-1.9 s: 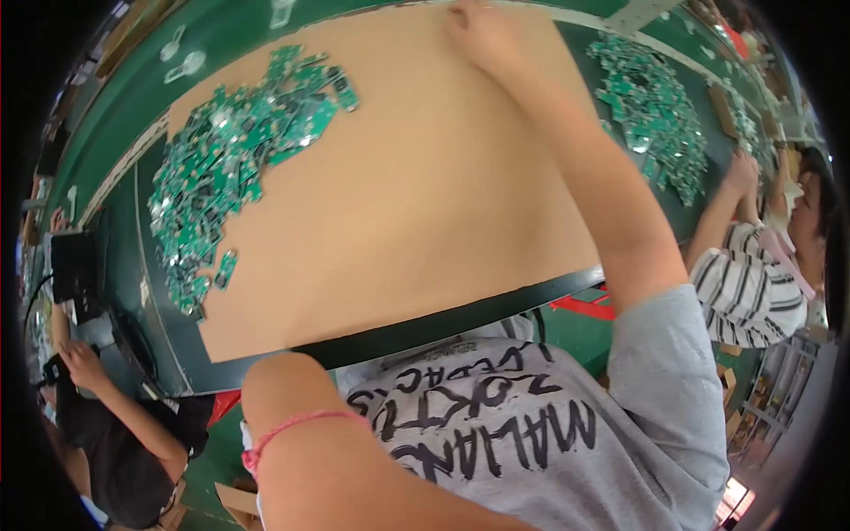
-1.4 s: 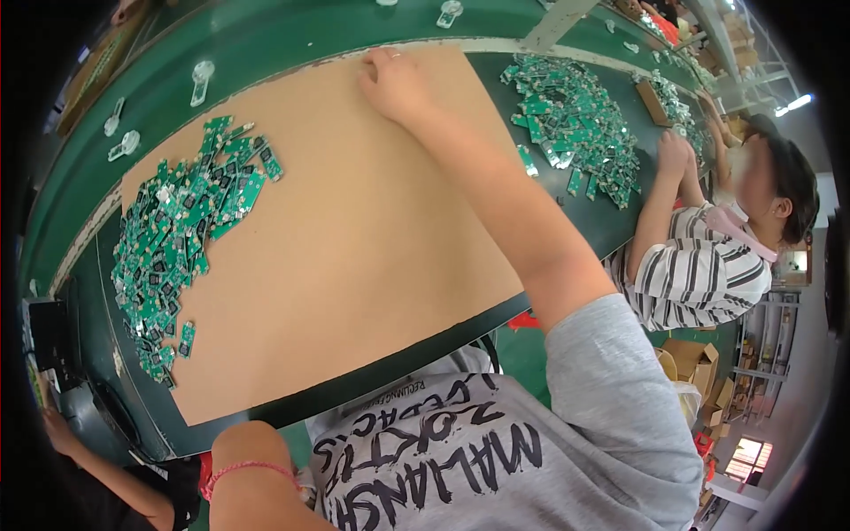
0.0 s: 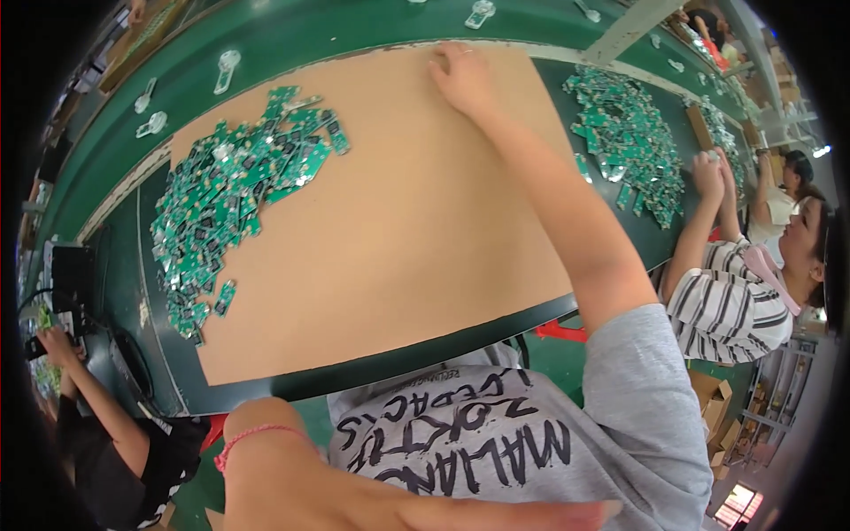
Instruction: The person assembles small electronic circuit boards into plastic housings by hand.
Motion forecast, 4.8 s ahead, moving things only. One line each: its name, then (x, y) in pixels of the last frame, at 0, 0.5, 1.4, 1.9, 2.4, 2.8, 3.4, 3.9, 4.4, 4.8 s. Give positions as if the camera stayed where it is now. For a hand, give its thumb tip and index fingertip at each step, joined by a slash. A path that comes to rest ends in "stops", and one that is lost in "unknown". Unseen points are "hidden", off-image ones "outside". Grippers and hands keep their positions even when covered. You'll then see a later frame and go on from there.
white plastic fan housing: hidden outside hidden hidden (381, 248) (380, 318) (378, 304) (381, 309) (384, 349) (358, 365)
small green circuit board: hidden hidden hidden hidden hidden (263, 181) (318, 253) (360, 266) (386, 294) (377, 298)
left hand: outside/(551, 521) (378, 293)/(391, 268) (405, 299)/(416, 288) (416, 280)/(420, 273) (353, 251)/(354, 245) (270, 188)/(268, 173) (330, 268)/(317, 231) (351, 278)/(353, 259) (384, 300)/(389, 281) (372, 305)/(369, 287)
right hand: (430, 66)/(438, 54) (429, 77)/(434, 60) outside (466, 8)/(469, 3) (430, 259)/(414, 250) (407, 305)/(398, 293) (405, 295)/(406, 288) (410, 287)/(409, 284) (410, 298)/(408, 300) (392, 307)/(394, 308)

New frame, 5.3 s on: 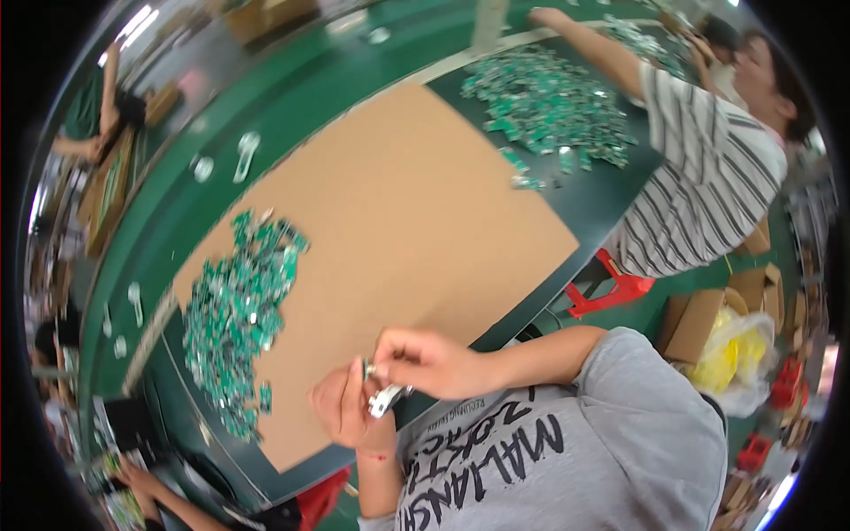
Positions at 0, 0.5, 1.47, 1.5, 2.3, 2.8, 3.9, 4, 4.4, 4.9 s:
white plastic fan housing: (388, 398) (400, 404) (373, 410) (371, 409) (355, 382) (337, 366) (326, 366) (325, 366) (337, 377) (333, 368)
small green circuit board: (368, 369) (380, 367) (354, 371) (354, 371) (328, 379) (346, 374) (349, 381) (349, 381) (344, 391) (376, 401)
left hand: (369, 371)/(357, 361) (373, 383)/(366, 365) (371, 371)/(360, 352) (371, 371)/(360, 352) (373, 355)/(365, 340) (358, 344)/(343, 314) (347, 352)/(318, 319) (347, 354)/(319, 319) (372, 358)/(335, 314) (369, 348)/(332, 316)
right hand: (381, 371)/(380, 373) (394, 373)/(391, 378) (384, 359)/(387, 364) (383, 359)/(386, 363) (390, 344)/(375, 339) (406, 313)/(396, 304) (383, 351)/(382, 338) (383, 350)/(383, 338) (381, 344)/(383, 345) (396, 361)/(404, 361)

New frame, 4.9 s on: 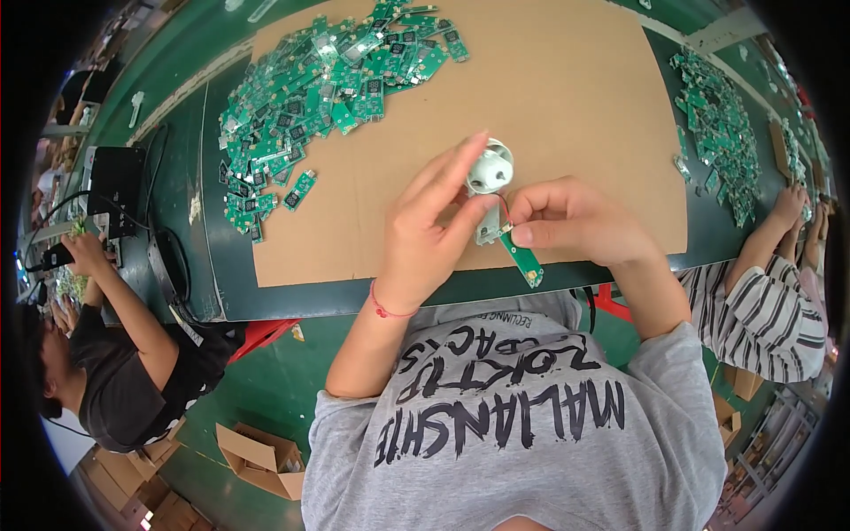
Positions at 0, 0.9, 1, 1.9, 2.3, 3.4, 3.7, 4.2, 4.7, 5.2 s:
white plastic fan housing: (490, 183) (485, 174) (484, 173) (498, 130) outside outside stops
small green circuit board: (523, 258) (495, 212) (495, 212) (520, 190) outside outside outside outside hidden hidden
white plastic fan housing: hidden hidden hidden hidden outside outside (531, 102) (487, 204) (482, 212) (499, 242)
small green circuit board: (300, 190) (300, 190) (300, 190) (300, 190) (300, 190) (300, 190) (300, 190) (314, 187) (348, 190) (435, 193)
left hand: (483, 196)/(476, 134) (477, 178)/(458, 121) (474, 177)/(458, 122) (501, 155)/(441, 95) (479, 175)/(472, 135) (509, 192)/(515, 163) (481, 178)/(484, 147) (319, 195)/(314, 180) (347, 196)/(322, 163) (426, 204)/(434, 181)
right hand: (514, 228)/(514, 234) (499, 206)/(504, 200) (497, 207)/(504, 199) (502, 165)/(491, 189) outside/(500, 5) outside (560, 106)/(548, 83) (516, 215)/(505, 203) (506, 221)/(510, 213) (504, 226)/(506, 225)

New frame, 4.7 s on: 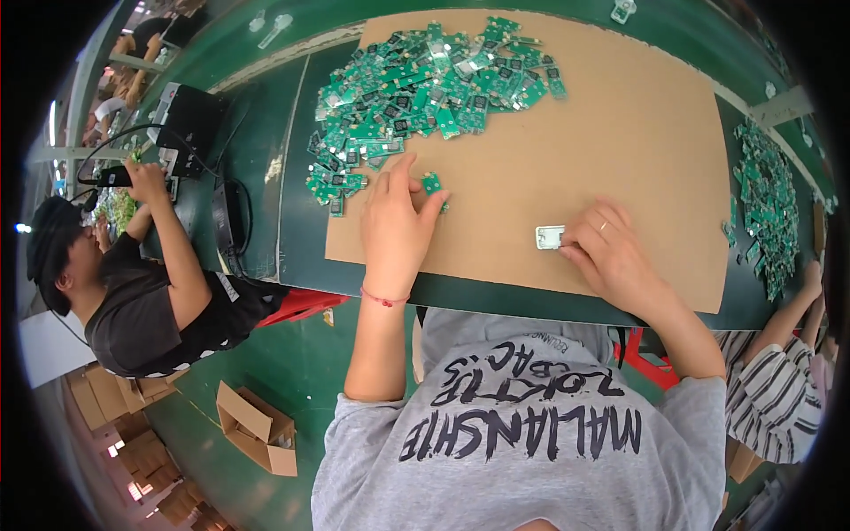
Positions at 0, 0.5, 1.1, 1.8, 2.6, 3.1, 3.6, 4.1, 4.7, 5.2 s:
white plastic fan housing: (552, 238) (565, 266) (565, 278) (556, 295) (548, 291) (560, 274) (557, 250) (549, 218) (543, 210) (534, 200)
small green circuit board: (434, 190) (519, 210) (576, 239) (568, 247) (557, 247) (563, 237) (568, 237) (579, 261) (553, 242) (535, 234)
left hand: (430, 195)/(413, 159) (507, 218)/(519, 200) (553, 254)/(575, 231) (561, 268)/(569, 253) (546, 262)/(558, 246) (539, 239)/(520, 184) (534, 219)/(565, 219) (546, 233)/(543, 179) (542, 215)/(531, 165) (561, 206)/(520, 143)
right hand: (569, 251)/(575, 243) (572, 253)/(572, 253) (580, 254)/(572, 260) (583, 278)/(575, 280) (571, 265)/(565, 262) (572, 249)/(580, 232) (580, 257)/(583, 243) (577, 245)/(577, 250) (563, 228)/(572, 220) (550, 228)/(549, 227)

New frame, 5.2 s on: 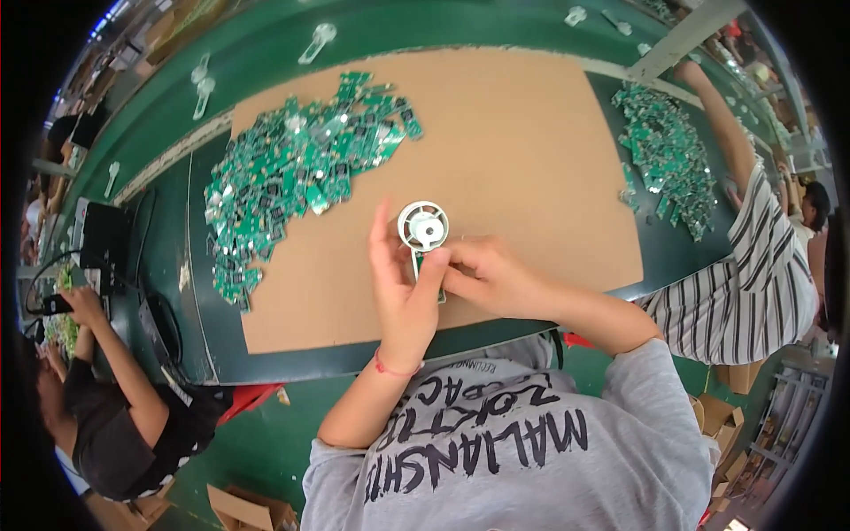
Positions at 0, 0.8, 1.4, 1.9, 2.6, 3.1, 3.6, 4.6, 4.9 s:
white plastic fan housing: (425, 242) (408, 26) stops
small green circuit board: (430, 276) (403, 32) stops
white plastic fan housing: (575, 16) (575, 16) (551, 24) (535, 84) (471, 281) (476, 285) (475, 324) (467, 325) (463, 321)
small green circuit board: hidden hidden hidden hidden (392, 226) (458, 281) (454, 279) (462, 275) (456, 272)
left hand: (439, 249)/(387, 199) (438, 264)/(430, 226) (464, 269)/(454, 229) (327, 217)/(323, 200) (377, 234)/(377, 214) (451, 289)/(453, 273) (453, 281)/(449, 270) (442, 290)/(449, 277) (434, 287)/(442, 275)
right hand: (437, 270)/(438, 268) (451, 13)/(463, 22) (549, 34)/(545, 28) (502, 257)/(485, 245) (497, 285)/(493, 273) (491, 292)/(492, 284) (476, 293)/(477, 294) (470, 291)/(477, 294) (468, 289)/(474, 293)

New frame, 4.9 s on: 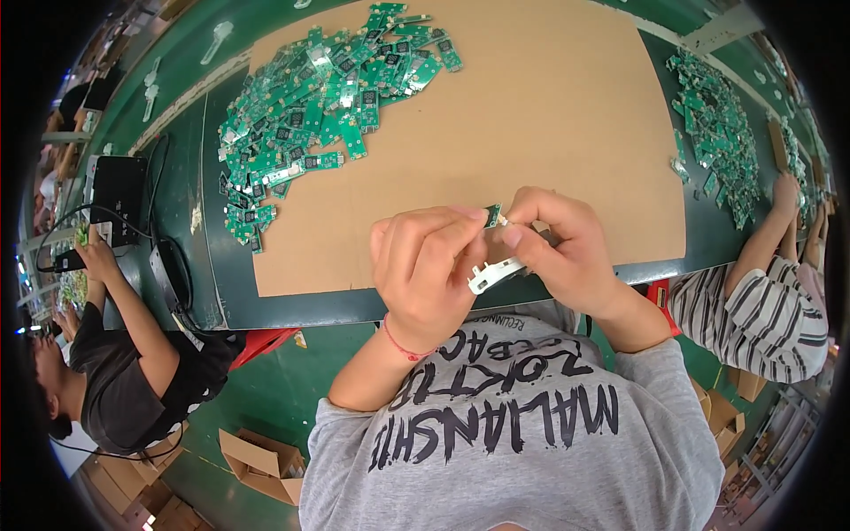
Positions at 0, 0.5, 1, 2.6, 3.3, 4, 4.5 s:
white plastic fan housing: (497, 273) (507, 285) (514, 284) (499, 198) (485, 185) (481, 171) (466, 173)
small green circuit board: (493, 216) (500, 227) (506, 224) (525, 229) (500, 224) (497, 197) (495, 184)
left hand: (465, 232)/(476, 217) (481, 232)/(484, 228) (484, 236)/(495, 227) (493, 219)/(488, 159) (484, 203)/(462, 141) (449, 185)/(439, 170) (468, 197)/(465, 197)
right hand: (505, 237)/(511, 242) (510, 242)/(511, 243) (518, 241)/(513, 248) (525, 219)/(522, 215) (506, 215)/(510, 201) (492, 209)/(497, 205) (494, 198)/(500, 182)

